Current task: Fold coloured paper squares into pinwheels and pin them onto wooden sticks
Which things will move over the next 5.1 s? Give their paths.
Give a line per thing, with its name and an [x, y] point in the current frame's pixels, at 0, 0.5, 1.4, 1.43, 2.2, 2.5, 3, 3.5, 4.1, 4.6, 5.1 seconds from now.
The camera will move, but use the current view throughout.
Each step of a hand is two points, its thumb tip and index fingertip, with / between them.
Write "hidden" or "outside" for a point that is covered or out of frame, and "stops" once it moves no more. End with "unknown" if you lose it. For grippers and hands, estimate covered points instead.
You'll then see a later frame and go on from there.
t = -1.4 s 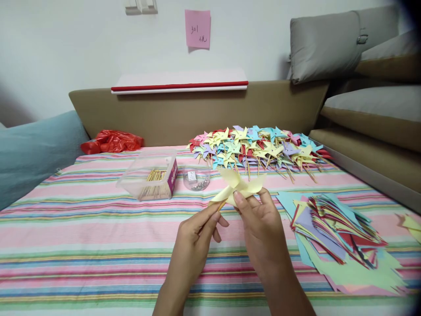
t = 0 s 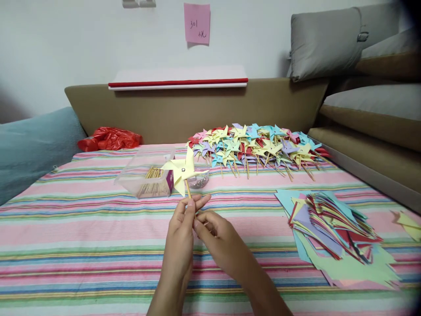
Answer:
yellow paper pinwheel on a wooden stick: [183, 171] [208, 156] hidden hidden hidden hidden hidden hidden hidden hidden hidden
left hand: [193, 197]/[201, 199] [202, 200]/[210, 204] [207, 202]/[212, 209] [207, 202]/[212, 209] [212, 204]/[215, 208] [213, 202]/[216, 207] [213, 203]/[215, 208] [212, 203]/[215, 207] [213, 205]/[216, 209] [214, 206]/[216, 213] [214, 205]/[215, 214]
right hand: [195, 219]/[194, 231] [221, 197]/[220, 215] [311, 164]/[307, 170] [317, 170]/[313, 174] [322, 197]/[326, 203] [325, 197]/[328, 202] [324, 194]/[327, 202] [322, 196]/[327, 202] [324, 197]/[326, 203] [327, 197]/[331, 200] [329, 195]/[338, 201]

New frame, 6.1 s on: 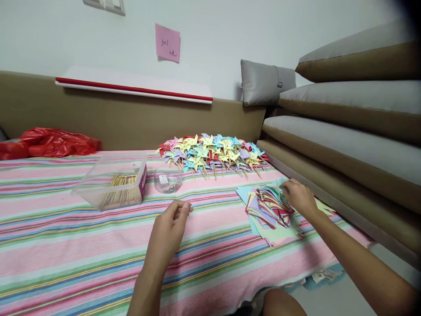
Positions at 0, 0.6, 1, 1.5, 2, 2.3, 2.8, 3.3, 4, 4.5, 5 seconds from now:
light blue pinwheel paper: [282, 186] [295, 170] [206, 188] [200, 202] [199, 199] [204, 199] [203, 199] [212, 210] [219, 200] [216, 198] [207, 198]
left hand: [191, 203]/[191, 211] [192, 204]/[193, 212] [184, 194]/[199, 195] [200, 203]/[197, 200] [200, 201]/[196, 200] [204, 203]/[201, 203] [206, 204]/[201, 206] [213, 213]/[208, 204] [216, 212]/[214, 207] [220, 215]/[215, 207] [207, 202]/[205, 207]
right hand: [285, 187]/[281, 188] [292, 170]/[291, 166] [215, 186]/[217, 178] [216, 203]/[210, 200] [209, 209]/[206, 211] [212, 205]/[211, 207] [210, 206]/[210, 210] [217, 208]/[212, 207] [218, 199]/[216, 203] [215, 199]/[212, 199] [220, 195]/[209, 195]

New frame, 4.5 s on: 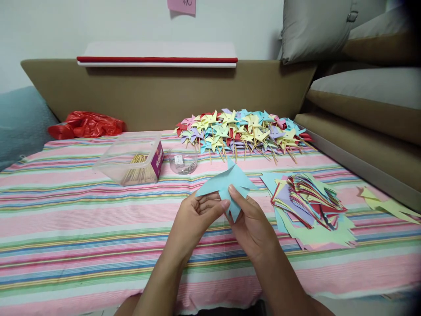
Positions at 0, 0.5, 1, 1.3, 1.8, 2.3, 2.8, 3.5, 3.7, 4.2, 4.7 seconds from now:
light blue pinwheel paper: [229, 184] [218, 183] [202, 179] [211, 181] [216, 183] [222, 188] [227, 197] [231, 183] [227, 184] [211, 183] [207, 184]
left hand: [233, 206]/[228, 195] [217, 188]/[216, 194] [201, 184]/[199, 187] [212, 189]/[208, 197] [218, 191]/[215, 200] [219, 194]/[217, 205] [224, 200]/[222, 210] [228, 193]/[223, 186] [223, 190]/[223, 191] [208, 185]/[208, 189] [206, 185]/[204, 190]
right hand: [228, 186]/[225, 185] [235, 181]/[222, 179] [213, 203]/[209, 200] [220, 192]/[219, 196] [222, 191]/[225, 197] [250, 180]/[236, 184] [229, 201]/[223, 194] [232, 187]/[227, 184] [226, 189]/[221, 185] [237, 184]/[229, 187] [221, 202]/[221, 196]

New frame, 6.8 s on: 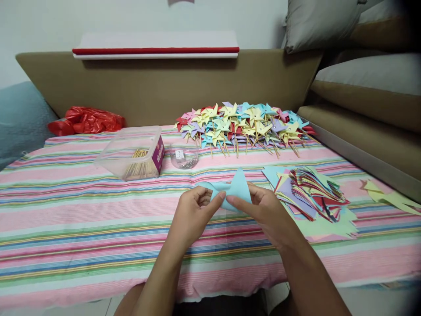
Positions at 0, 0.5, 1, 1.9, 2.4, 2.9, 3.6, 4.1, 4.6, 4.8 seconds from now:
light blue pinwheel paper: [230, 190] [227, 202] [231, 180] [211, 183] [213, 179] [218, 179] [220, 179] [215, 184] [193, 174] [155, 167]
left hand: [226, 193]/[206, 208] [223, 204]/[210, 214] [231, 193]/[223, 186] [208, 179]/[208, 184] [214, 181]/[215, 188] [221, 184]/[217, 196] [221, 184]/[215, 196] [215, 182]/[213, 192] [194, 175]/[195, 181] [157, 174]/[158, 182]
right hand: [229, 195]/[226, 193] [223, 203]/[218, 194] [231, 180]/[225, 180] [224, 202]/[220, 194] [228, 189]/[226, 192] [226, 188]/[227, 192] [225, 188]/[227, 191] [221, 197]/[220, 198] [253, 174]/[248, 176] [239, 180]/[236, 184]

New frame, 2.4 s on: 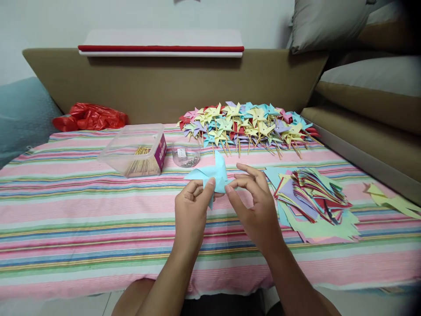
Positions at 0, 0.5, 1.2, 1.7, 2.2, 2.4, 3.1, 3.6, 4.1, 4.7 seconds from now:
light blue pinwheel paper: [214, 177] [220, 177] [222, 178] [217, 182] [195, 172] [157, 164] [112, 180] [116, 180] [116, 179] [119, 179]
left hand: [216, 179]/[216, 187] [223, 182]/[219, 195] [223, 183]/[216, 195] [217, 180]/[214, 190] [196, 172]/[197, 179] [159, 170]/[160, 178] [116, 186]/[111, 205] [116, 186]/[113, 206] [117, 185]/[114, 205] [120, 185]/[117, 203]
right hand: [230, 188]/[228, 191] [228, 186]/[229, 191] [227, 186]/[229, 190] [222, 195]/[221, 197] [255, 174]/[250, 176] [240, 179]/[238, 183] [182, 157]/[185, 155] [188, 164]/[190, 161] stops

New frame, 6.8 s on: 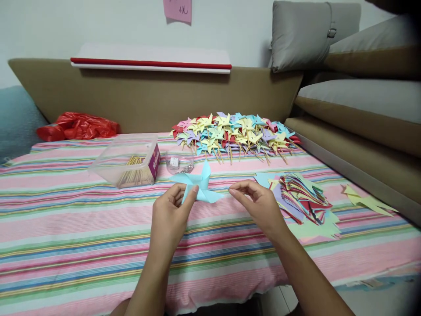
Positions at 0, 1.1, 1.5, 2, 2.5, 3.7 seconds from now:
light blue pinwheel paper: [199, 184] [212, 189] [213, 188] [215, 190] [214, 202] [227, 174]
small metal pin: [229, 189] [214, 194] [214, 192] hidden hidden hidden
left hand: [200, 188]/[197, 197] [213, 193]/[208, 205] [214, 194]/[210, 203] [214, 196]/[208, 199] [207, 201]/[214, 199] unknown
right hand: [231, 190]/[230, 191] [217, 196]/[216, 197] [217, 193]/[218, 195] [217, 194]/[230, 188] [222, 198]/[218, 199] [227, 173]/[227, 174]

